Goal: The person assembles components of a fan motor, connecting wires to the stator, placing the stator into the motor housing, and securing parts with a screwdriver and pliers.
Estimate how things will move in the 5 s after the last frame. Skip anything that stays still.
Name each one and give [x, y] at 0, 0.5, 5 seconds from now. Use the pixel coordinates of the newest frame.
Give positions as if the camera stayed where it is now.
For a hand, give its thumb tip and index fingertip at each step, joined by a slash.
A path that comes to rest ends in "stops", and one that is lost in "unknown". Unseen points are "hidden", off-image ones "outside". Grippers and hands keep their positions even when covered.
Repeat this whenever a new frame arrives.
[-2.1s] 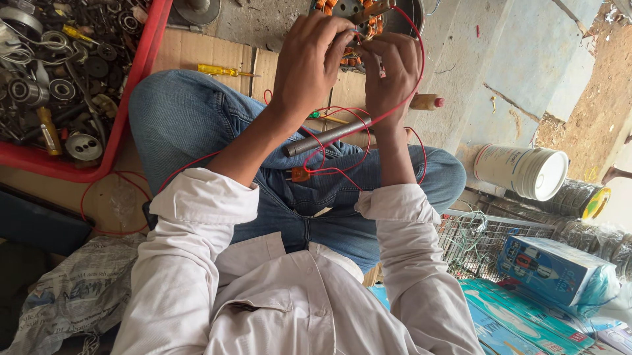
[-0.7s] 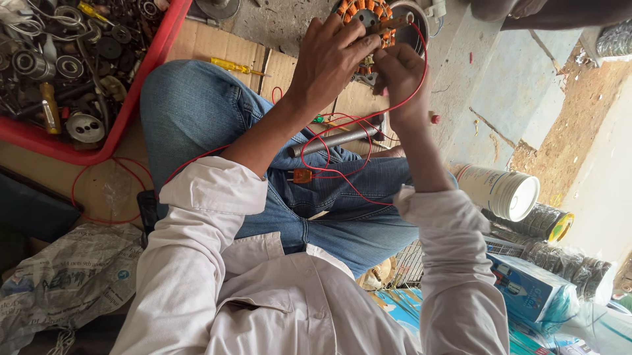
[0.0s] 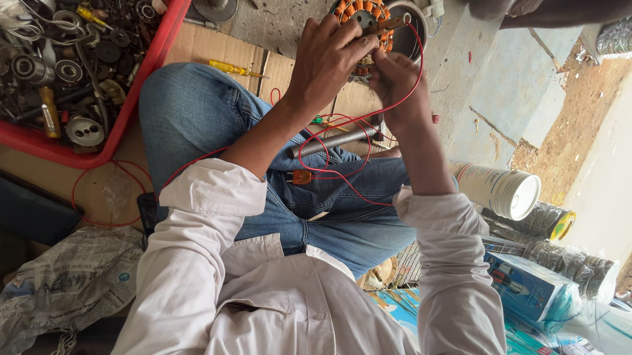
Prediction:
right hand: [379, 55]/[383, 55] [376, 57]/[386, 56] [368, 25]/[375, 20]

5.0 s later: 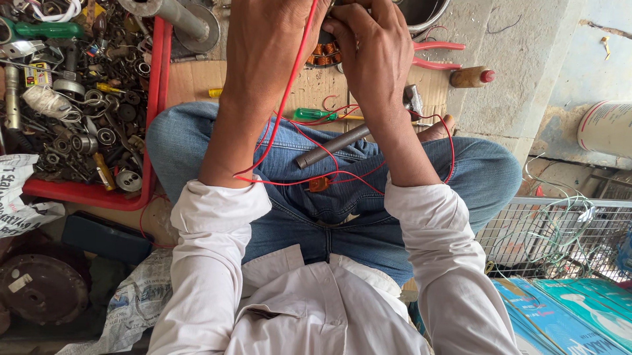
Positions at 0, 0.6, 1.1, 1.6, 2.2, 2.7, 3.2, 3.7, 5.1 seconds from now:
copper-wound fan stator: [326, 35] [331, 35] [320, 19] [323, 22] [558, 25] [559, 21] [619, 95] [393, 26] [287, 5]
red wire with orange plug: hidden hidden [291, 189] [290, 177] [335, 143] stops
wide steel pipe with side hole: hidden hidden hidden hidden [331, 29] [331, 29] [296, 36] outside [95, 131]
right hand: [331, 21]/[338, 12] [339, 19]/[343, 12] [339, 20]/[346, 2] outside [544, 12]/outside [550, 14]/[548, 0] outside outside outside

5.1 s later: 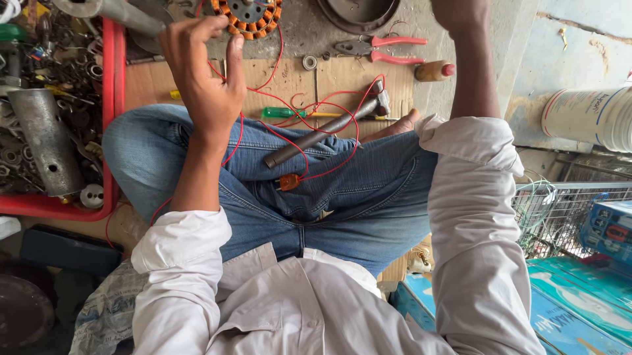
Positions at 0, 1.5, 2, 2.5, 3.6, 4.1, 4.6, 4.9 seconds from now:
maroon motor cover with bearing: [358, 10] [349, 10] [345, 7] [342, 4] [129, 173] [123, 235] [149, 200] [137, 198]
left hand: [241, 42]/[226, 25] [322, 67]/[310, 55] [320, 59]/[309, 54] [323, 66]/[315, 53] [283, 101]/[314, 91] [299, 120]/[350, 122] [278, 101]/[337, 114] [264, 103]/[330, 115]
right hand: outside/[431, 4] [378, 9]/outside unknown

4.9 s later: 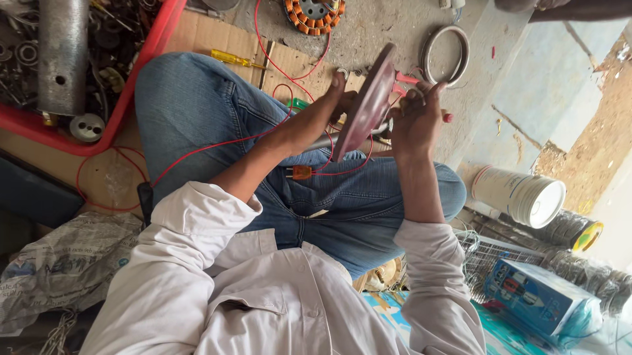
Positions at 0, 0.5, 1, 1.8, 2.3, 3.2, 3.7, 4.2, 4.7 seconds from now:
maroon motor cover with bearing: [365, 103] [363, 99] [353, 87] [146, 150] [202, 125] [220, 133] stops
small yellow screwdriver: [235, 59] [235, 59] [235, 59] [235, 59] [298, 34] [242, 155] [245, 157] [230, 142] [246, 139]
left hand: [336, 81]/[373, 114] [325, 72]/[374, 84] [302, 54]/[356, 61] [160, 107]/[228, 101] [142, 105]/[218, 91] [141, 95]/[223, 78] [146, 99]/[222, 81] [177, 106]/[219, 101] [231, 141]/[197, 107]
right hand: [443, 87]/[418, 88] [427, 79]/[397, 79] [421, 74]/[369, 60] [269, 41]/[270, 36] [289, 41]/[296, 20] [245, 167]/[238, 149] [252, 163]/[224, 146] [246, 142]/[218, 131] [234, 145]/[224, 140]

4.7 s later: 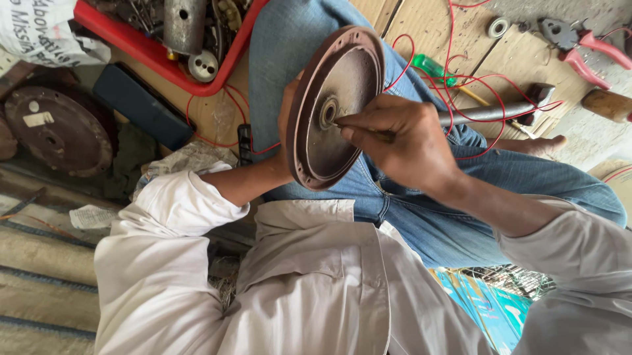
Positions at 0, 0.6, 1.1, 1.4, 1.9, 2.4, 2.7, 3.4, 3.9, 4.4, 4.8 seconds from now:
maroon motor cover with bearing: [335, 108] [335, 109] [336, 106] [334, 105] [341, 100] [343, 103] [349, 121] [350, 105] stops
small yellow screwdriver: [363, 129] [363, 148] [331, 173] [335, 184] [313, 208] [331, 190] [346, 215] [350, 190] [355, 222] [345, 193] [358, 181]
left hand: [342, 122]/[316, 77] [352, 125]/[355, 88] [335, 97]/[353, 67] [318, 85]/[348, 62] [322, 77]/[358, 62] [320, 75]/[371, 65] [338, 87]/[382, 78] [343, 78]/[370, 65] [347, 80]/[377, 71] [349, 82]/[383, 78] [351, 80]/[386, 81]
right hand: [349, 134]/[340, 126] [354, 137]/[355, 124] [348, 130]/[362, 137] [340, 143]/[347, 144] [339, 143]/[344, 135] [349, 131]/[359, 139] [358, 109]/[385, 93] [343, 152]/[371, 143] [352, 159]/[356, 135] [354, 157]/[351, 137] [363, 133]/[362, 119]

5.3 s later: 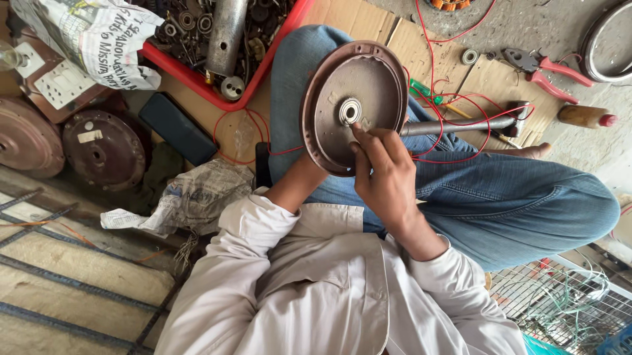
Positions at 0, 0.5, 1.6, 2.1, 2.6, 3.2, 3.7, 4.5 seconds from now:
maroon motor cover with bearing: [354, 108] [356, 109] [406, 75] [411, 69] [436, 48] [446, 50] [448, 45] [434, 52]
small yellow screwdriver: [354, 126] [359, 117] [415, 98] [444, 95] [441, 93] [444, 87] [447, 75] [439, 63]
left hand: [342, 85]/[375, 87] [344, 81]/[379, 89] [349, 30]/[410, 40] [384, 50]/[410, 43] [393, 31]/[427, 29] [404, 31]/[437, 28] [403, 32]/[440, 29] [407, 46]/[431, 47]
right hand: [356, 145]/[354, 126] [378, 130]/[361, 115] [407, 101]/[413, 85] [428, 98]/[441, 78] [435, 98]/[443, 78] [439, 88]/[447, 69] [442, 87]/[450, 65] [450, 66]/[443, 60]

